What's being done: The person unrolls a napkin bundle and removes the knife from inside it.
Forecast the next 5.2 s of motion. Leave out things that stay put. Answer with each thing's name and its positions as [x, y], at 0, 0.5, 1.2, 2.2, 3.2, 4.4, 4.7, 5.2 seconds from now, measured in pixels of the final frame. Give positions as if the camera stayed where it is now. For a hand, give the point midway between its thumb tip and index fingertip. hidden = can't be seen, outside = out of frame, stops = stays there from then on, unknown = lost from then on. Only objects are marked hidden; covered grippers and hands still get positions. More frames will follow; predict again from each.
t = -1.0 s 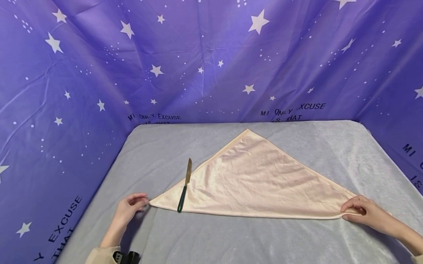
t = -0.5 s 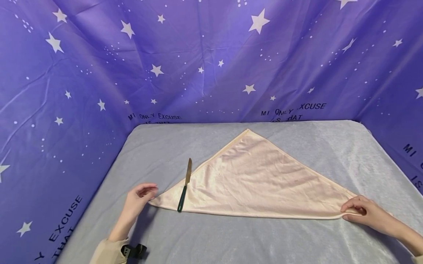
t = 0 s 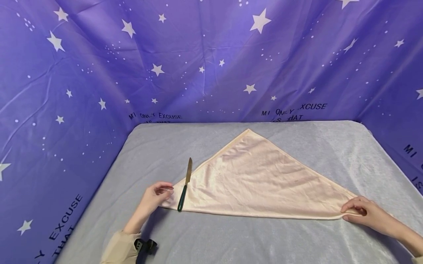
knife with dark green handle: [186, 185] [186, 185] [186, 185] [186, 185] [186, 184] [183, 156] [185, 153] [188, 152]
left hand: [175, 190] [182, 192] [186, 192] [188, 193] [187, 190] [185, 161] [187, 158] [189, 157]

